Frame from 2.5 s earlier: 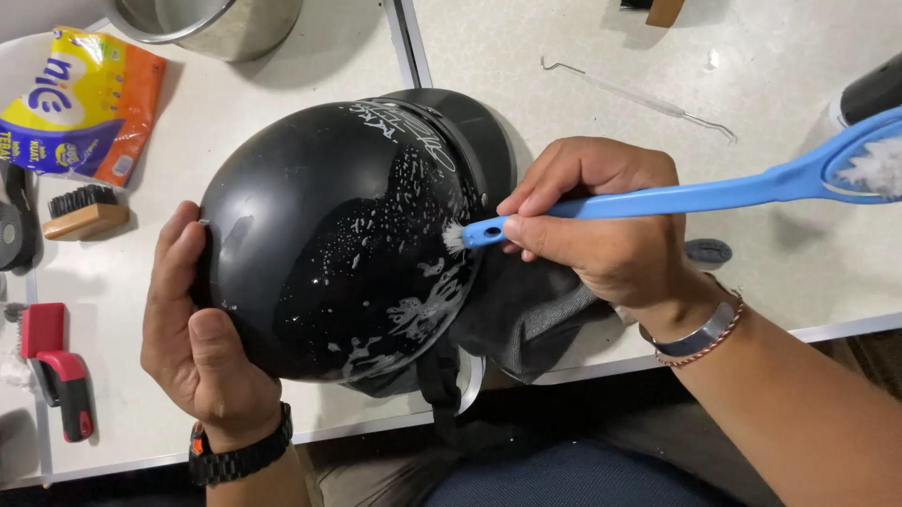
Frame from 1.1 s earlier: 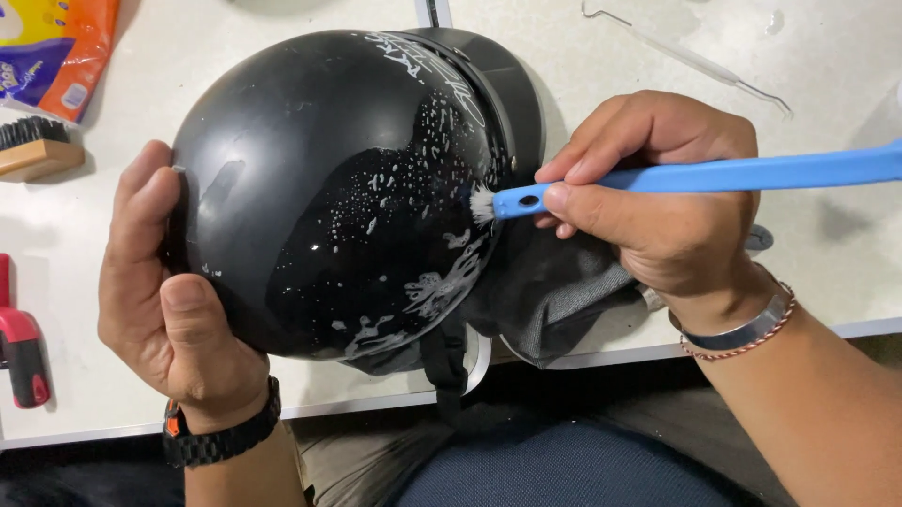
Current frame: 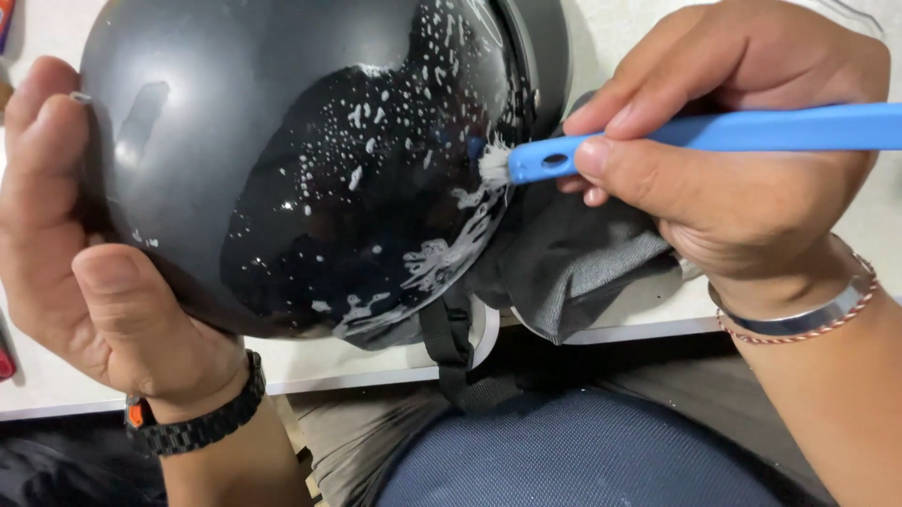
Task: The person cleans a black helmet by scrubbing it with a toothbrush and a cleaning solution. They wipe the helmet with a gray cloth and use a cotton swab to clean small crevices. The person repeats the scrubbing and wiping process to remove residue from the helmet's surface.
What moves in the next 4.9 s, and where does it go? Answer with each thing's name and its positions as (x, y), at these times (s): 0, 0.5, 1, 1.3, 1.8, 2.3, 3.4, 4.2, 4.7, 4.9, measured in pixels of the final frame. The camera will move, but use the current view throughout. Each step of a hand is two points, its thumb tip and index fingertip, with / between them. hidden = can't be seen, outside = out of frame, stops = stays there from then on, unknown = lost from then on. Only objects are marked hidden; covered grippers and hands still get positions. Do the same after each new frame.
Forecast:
long blue double-ended brush: (803, 130) (802, 122) (803, 135) (789, 136) (733, 129) (798, 131) outside outside stops
black helmet: (317, 148) (315, 144) (313, 145) (313, 149) (293, 154) (319, 120) (348, 152) (336, 183) (318, 181) (311, 180)
gray cloth: (578, 261) (578, 261) (578, 261) (578, 261) (578, 261) (578, 261) (578, 261) (578, 261) (608, 158) (505, 11)
left hand: (100, 266)/(65, 114) (105, 267)/(65, 117) (106, 269)/(69, 119) (104, 268)/(62, 118) (106, 275)/(58, 170) (102, 257)/(80, 125) (67, 250)/(77, 110) (78, 261)/(78, 120) stops
right hand: (570, 142)/(630, 127) (577, 129)/(637, 118) (569, 147)/(628, 129) (568, 150)/(628, 131) (581, 163)/(633, 133) (584, 153)/(622, 130) (848, 116)/outside (650, 184)/(686, 111) outside (436, 78)/outside

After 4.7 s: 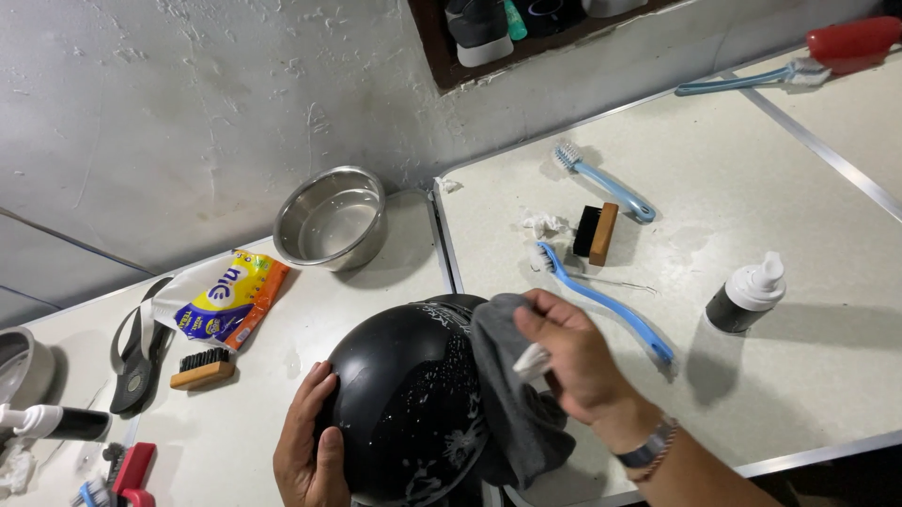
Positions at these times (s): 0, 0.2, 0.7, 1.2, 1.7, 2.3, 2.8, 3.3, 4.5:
black helmet: (409, 401) (406, 401) (408, 400) (409, 392) (406, 383) (408, 386) (411, 394) stops
gray cloth: (516, 387) (470, 347) (493, 365) (504, 379) (473, 422) (465, 398) (484, 427) (496, 392) (501, 420)
right hand: (520, 315)/(506, 318) (452, 364)/(433, 334) (468, 392)/(459, 347) (491, 380)/(486, 335) (401, 486)/(386, 469) (413, 456)/(387, 446) outside/(431, 460) (448, 476)/(446, 403) (474, 473)/(489, 488)

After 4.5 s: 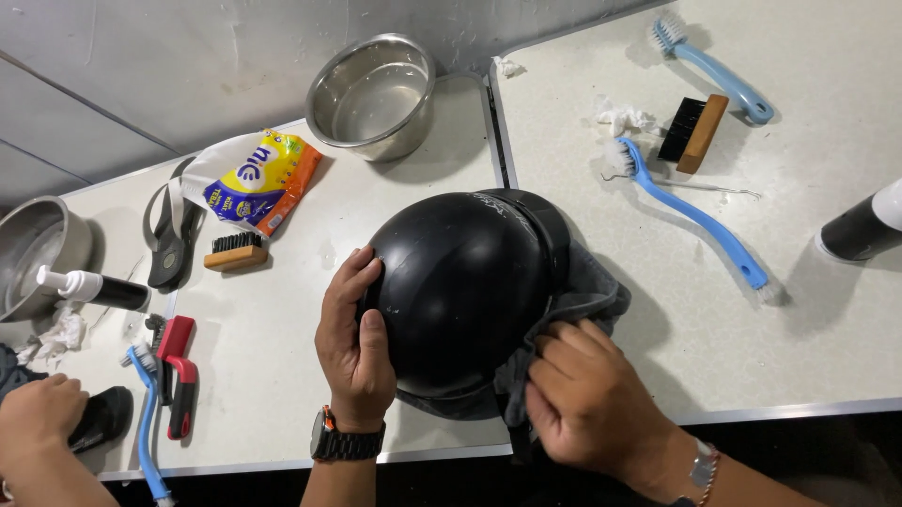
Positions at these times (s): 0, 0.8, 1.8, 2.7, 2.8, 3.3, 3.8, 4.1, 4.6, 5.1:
black helmet: (462, 293) (447, 271) (457, 295) (475, 287) (474, 289) (474, 293) (473, 295) (468, 301) (465, 294) (452, 296)
gray cloth: (564, 324) (505, 305) (555, 308) (613, 294) (600, 292) (578, 299) (618, 317) stops
crumpled white tissue: (624, 120) (624, 120) (624, 120) (624, 120) (624, 120) (624, 120) (624, 120) (619, 121) (617, 212) (605, 419)
left hand: (369, 312)/(376, 266) (372, 313)/(378, 269) (358, 307)/(374, 267) (446, 263)/(423, 210) (444, 261)/(419, 210) (444, 262)/(420, 210) (441, 259)/(416, 212) (440, 261)/(415, 214) (440, 261)/(412, 210) (601, 400)/(609, 378)
right hand: (529, 374)/(544, 391) (457, 433)/(444, 391) (565, 369)/(550, 359) (614, 308)/(622, 306) (592, 316)/(599, 314) (578, 342)/(591, 371) (737, 233)/(724, 199) (683, 120)/(644, 134) (638, 212)/(615, 205) (610, 406)/(601, 391)

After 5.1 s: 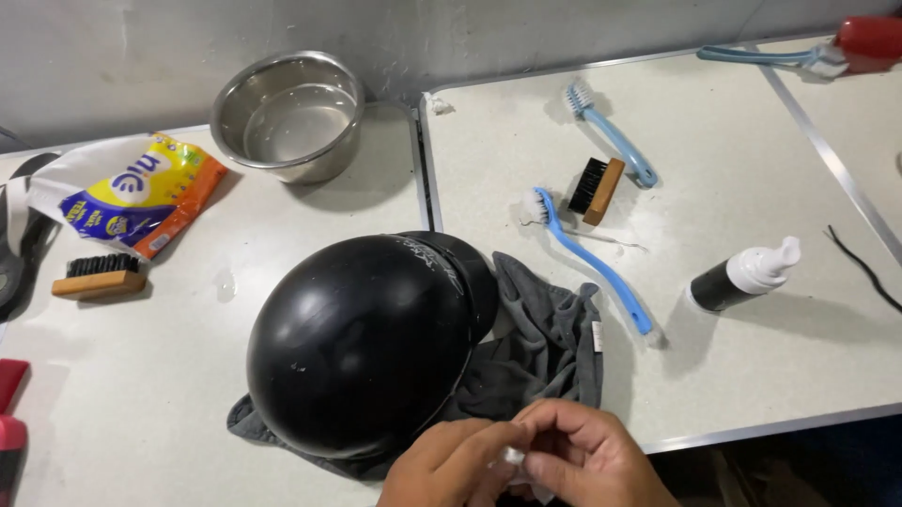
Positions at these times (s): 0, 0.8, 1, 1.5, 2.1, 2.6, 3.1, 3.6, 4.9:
white-handled metal pick: (593, 237) (593, 237) (593, 237) (593, 237) (593, 237) (613, 256) (670, 381) (559, 459) outside
crumpled white tissue: (519, 468) (470, 464) (495, 379) (550, 196) (579, 218) stops
thin strip of white tissue: hidden (547, 462) (569, 415) (558, 374) (508, 451) outside (457, 492) outside outside
left hand: (518, 457)/(525, 434) (464, 460)/(486, 465) (455, 408)/(506, 393) (527, 198)/(569, 139) (529, 500)/(534, 499) outside (445, 485)/(435, 480) outside/(441, 506) outside
right hand: (524, 457)/(516, 440) (594, 458)/(621, 442) (617, 408)/(638, 397) (600, 415)/(608, 399) (631, 255)/(610, 247) (661, 294)/(652, 287) (632, 423)/(631, 417) (506, 488)/(524, 479) outside

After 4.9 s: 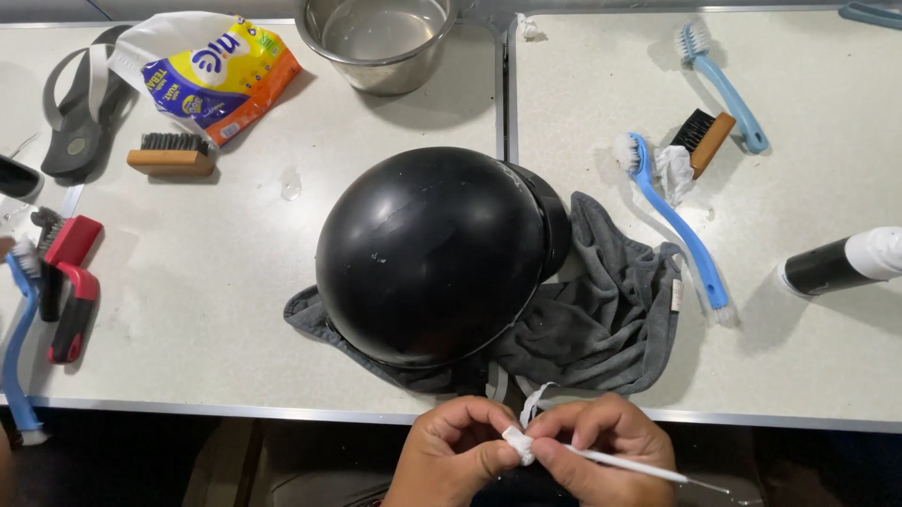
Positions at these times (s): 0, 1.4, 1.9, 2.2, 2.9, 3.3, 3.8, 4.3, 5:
white-handled metal pick: (627, 465) (631, 434) (636, 410) (621, 312) (575, 347) (609, 330) (583, 336) (562, 367) (462, 424)
thin strip of white tissue: (520, 441) (532, 424) (530, 409) (536, 295) (532, 298) (542, 301) (540, 293) (511, 316) (462, 354)
left hand: (522, 452)/(514, 436) (529, 424)/(520, 424) (524, 417)/(522, 396) (404, 370)/(430, 380) (414, 292)/(401, 219) (414, 290)/(399, 219) (414, 290)/(400, 220) (416, 291)/(401, 220) (422, 293)/(404, 221)
right hand: (536, 444)/(576, 454) (547, 435)/(580, 425) (546, 402)/(580, 403) (553, 289)/(568, 301) (534, 306)/(541, 316) (573, 314)/(564, 309) (537, 303)/(550, 308) (551, 321)/(534, 337) (466, 367)/(461, 369)

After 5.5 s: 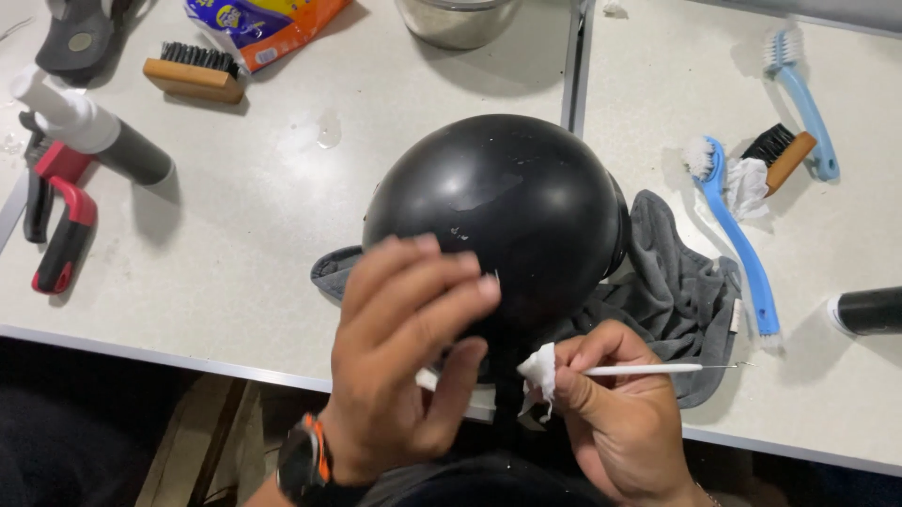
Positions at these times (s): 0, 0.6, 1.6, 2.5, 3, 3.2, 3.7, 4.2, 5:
white-handled metal pick: (641, 369) (598, 454) (544, 433) (543, 411) (547, 422) (554, 417) (569, 409) (620, 390) (674, 321)
thin strip of white tissue: (537, 373) (499, 453) (446, 364) (451, 368) (450, 365) (456, 367) (460, 364) (505, 361) (558, 332)
left hand: (474, 338)/(492, 292) (486, 448)/(491, 448) (426, 364)/(440, 365) (430, 358)/(432, 367) (422, 364)/(430, 358) (417, 310)/(460, 277) (532, 253)/(542, 187) (535, 254)/(543, 186) (528, 252)/(544, 186)
right hand: (557, 375)/(577, 371) (560, 464)/(561, 449) (547, 456)/(532, 432) (529, 422)/(524, 409) (483, 394)/(482, 387) (496, 398)/(490, 389) (512, 384)/(505, 386) (555, 366)/(554, 376) (608, 321)/(615, 325)

